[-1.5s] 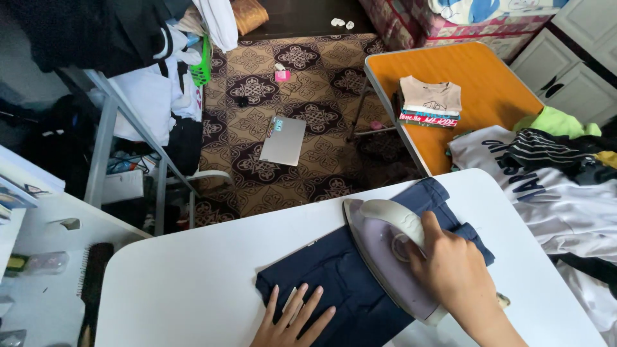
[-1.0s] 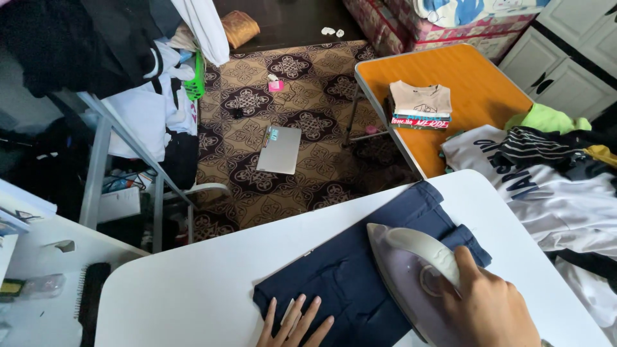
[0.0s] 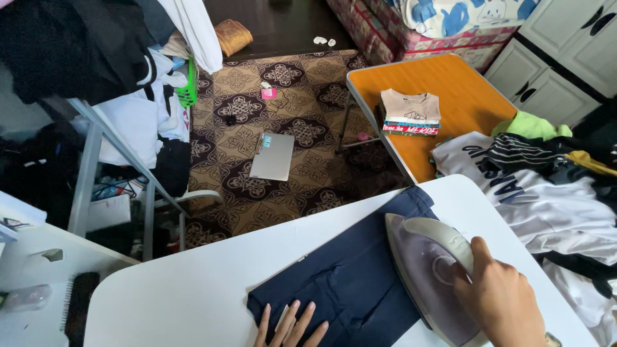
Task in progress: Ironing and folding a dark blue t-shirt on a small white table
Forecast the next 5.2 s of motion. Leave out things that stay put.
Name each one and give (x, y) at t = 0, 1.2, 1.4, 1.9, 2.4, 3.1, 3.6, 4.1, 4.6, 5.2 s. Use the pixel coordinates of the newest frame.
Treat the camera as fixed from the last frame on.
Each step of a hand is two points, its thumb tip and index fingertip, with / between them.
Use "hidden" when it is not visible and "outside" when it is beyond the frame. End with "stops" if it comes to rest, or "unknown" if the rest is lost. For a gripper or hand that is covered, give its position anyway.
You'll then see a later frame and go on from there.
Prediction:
purple and cream clothes iron: (439, 278) (450, 266) (431, 245) (449, 271) (442, 253) (435, 269) (418, 238) (427, 269) (409, 252) (398, 280)
right hand: (454, 269)/(473, 245) (465, 254)/(485, 235) (447, 232)/(466, 218) (466, 259)/(486, 240) (455, 240)/(472, 220) (455, 261)/(464, 235) (439, 228)/(442, 207) (446, 262)/(448, 229) (431, 247)/(426, 216) (421, 278)/(419, 238)

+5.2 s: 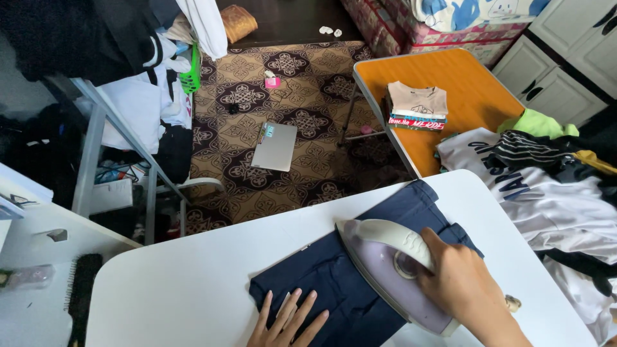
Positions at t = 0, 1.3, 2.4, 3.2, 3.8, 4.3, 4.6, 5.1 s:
purple and cream clothes iron: (397, 273) (381, 269) (419, 274) (426, 260) (432, 238) (444, 248) (437, 243) (448, 255)
left hand: (313, 335)/(324, 309) (313, 341)/(322, 311) (313, 337)/(324, 311) (309, 334)/(323, 314) (310, 334)/(323, 313) (307, 329)/(324, 314) (316, 341)/(323, 315) (304, 326)/(323, 315)
right hand: (421, 272)/(421, 231) (407, 267)/(413, 236) (441, 275)/(455, 244) (452, 258)/(462, 235) (456, 230)/(469, 217) (466, 240)/(484, 232) (462, 235)/(478, 225) (471, 247)/(489, 237)

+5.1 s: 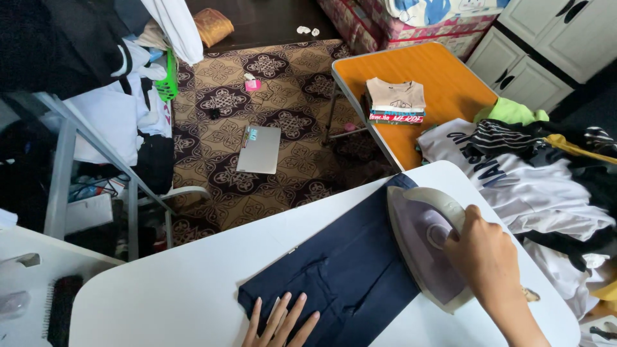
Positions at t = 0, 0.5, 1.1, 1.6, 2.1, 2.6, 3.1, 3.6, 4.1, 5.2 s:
purple and cream clothes iron: (433, 243) (409, 241) (374, 273) (379, 273) (383, 250) (412, 270) (417, 248) (418, 227) (423, 253) (409, 255)
left hand: (298, 324)/(316, 312) (307, 338)/(315, 311) (308, 341)/(316, 311) (310, 342)/(316, 310) (312, 345)/(316, 312) (310, 340)/(317, 311) outside/(316, 312) (304, 334)/(316, 312) (305, 332)/(317, 312) (297, 326)/(318, 314)
right hand: (454, 233)/(470, 223) (428, 230)/(433, 215) (394, 268)/(398, 240) (402, 270)/(408, 237) (407, 247)/(416, 222) (436, 265)/(446, 239) (441, 239)/(449, 224) (439, 216)/(450, 205) (441, 242)/(448, 228) (434, 249)/(440, 227)

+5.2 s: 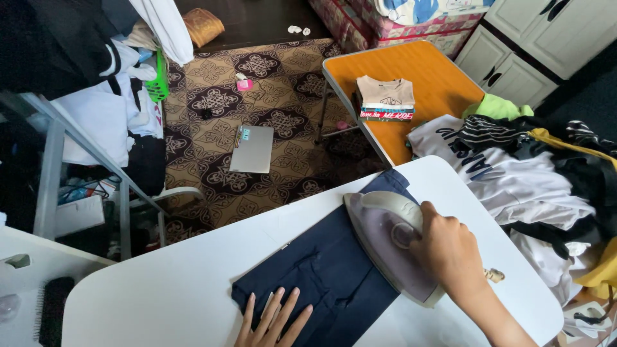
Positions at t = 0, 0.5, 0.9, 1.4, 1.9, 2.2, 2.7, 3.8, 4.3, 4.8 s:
purple and cream clothes iron: (396, 244) (402, 235) (368, 272) (407, 230) (390, 269) (364, 262) (377, 273) (401, 225) (415, 239) (404, 216)
left hand: (289, 318)/(309, 305) (301, 334)/(307, 303) (297, 327)/(306, 303) (303, 336)/(307, 302) (301, 333)/(308, 303) (301, 335)/(307, 303) (301, 333)/(306, 303) (302, 335)/(307, 304) (299, 326)/(308, 304) (302, 332)/(308, 304)
right hand: (419, 237)/(426, 216) (423, 225)/(428, 209) (395, 270)/(393, 235) (430, 219)/(438, 205) (415, 268)/(416, 239) (387, 258)/(391, 229) (398, 272)/(405, 241) (424, 213)/(430, 199) (437, 228)/(446, 213) (423, 204)/(435, 193)

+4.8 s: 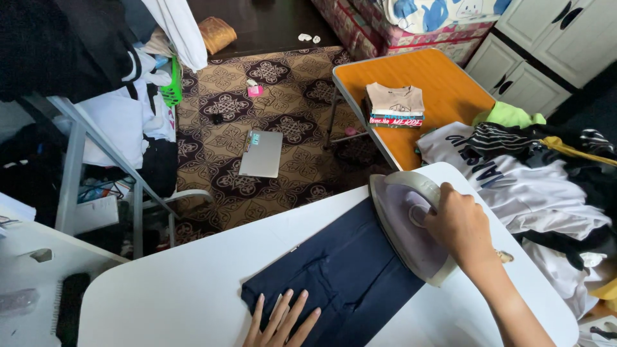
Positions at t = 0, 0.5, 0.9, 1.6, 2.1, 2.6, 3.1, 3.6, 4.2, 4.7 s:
purple and cream clothes iron: (414, 223) (429, 246) (409, 225) (364, 250) (348, 235) (358, 222) (375, 221) (374, 206) (482, 203) (529, 224)
left hand: (310, 336)/(316, 308) (309, 334)/(316, 310) (307, 336)/(313, 306) (307, 330)/(315, 304) (307, 333)/(314, 305) (309, 338)/(314, 306) (310, 338)/(314, 306) (309, 339)/(313, 306) (299, 320)/(306, 311) (297, 315)/(293, 316)
right hand: (433, 211)/(445, 201) (453, 234)/(460, 218) (425, 213)/(430, 199) (381, 241)/(372, 217) (367, 226)/(363, 197) (375, 207)/(376, 189) (392, 206)/(395, 188) (391, 190)/(395, 176) (506, 214)/(518, 228) (534, 244)/(533, 255)

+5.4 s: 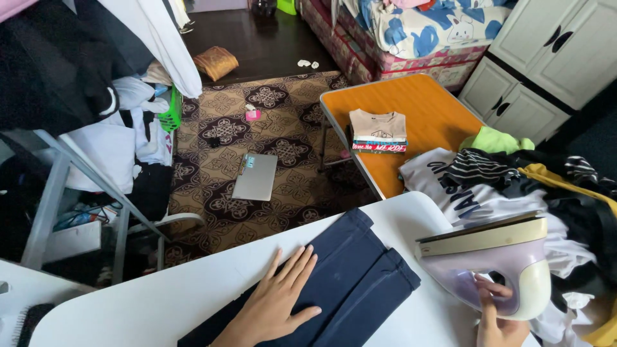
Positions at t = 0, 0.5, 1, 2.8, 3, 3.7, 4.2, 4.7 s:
dark blue t-shirt: (323, 292) (323, 292) (323, 292) (330, 301) (329, 300) (325, 300) (318, 307) (304, 310)
left hand: (319, 310)/(312, 257) (321, 295)/(314, 248) (341, 280)/(337, 249) (365, 233)/(369, 227) (362, 234)/(366, 230) (359, 236)/(367, 233) (345, 235)/(346, 232) (318, 259)/(315, 248)

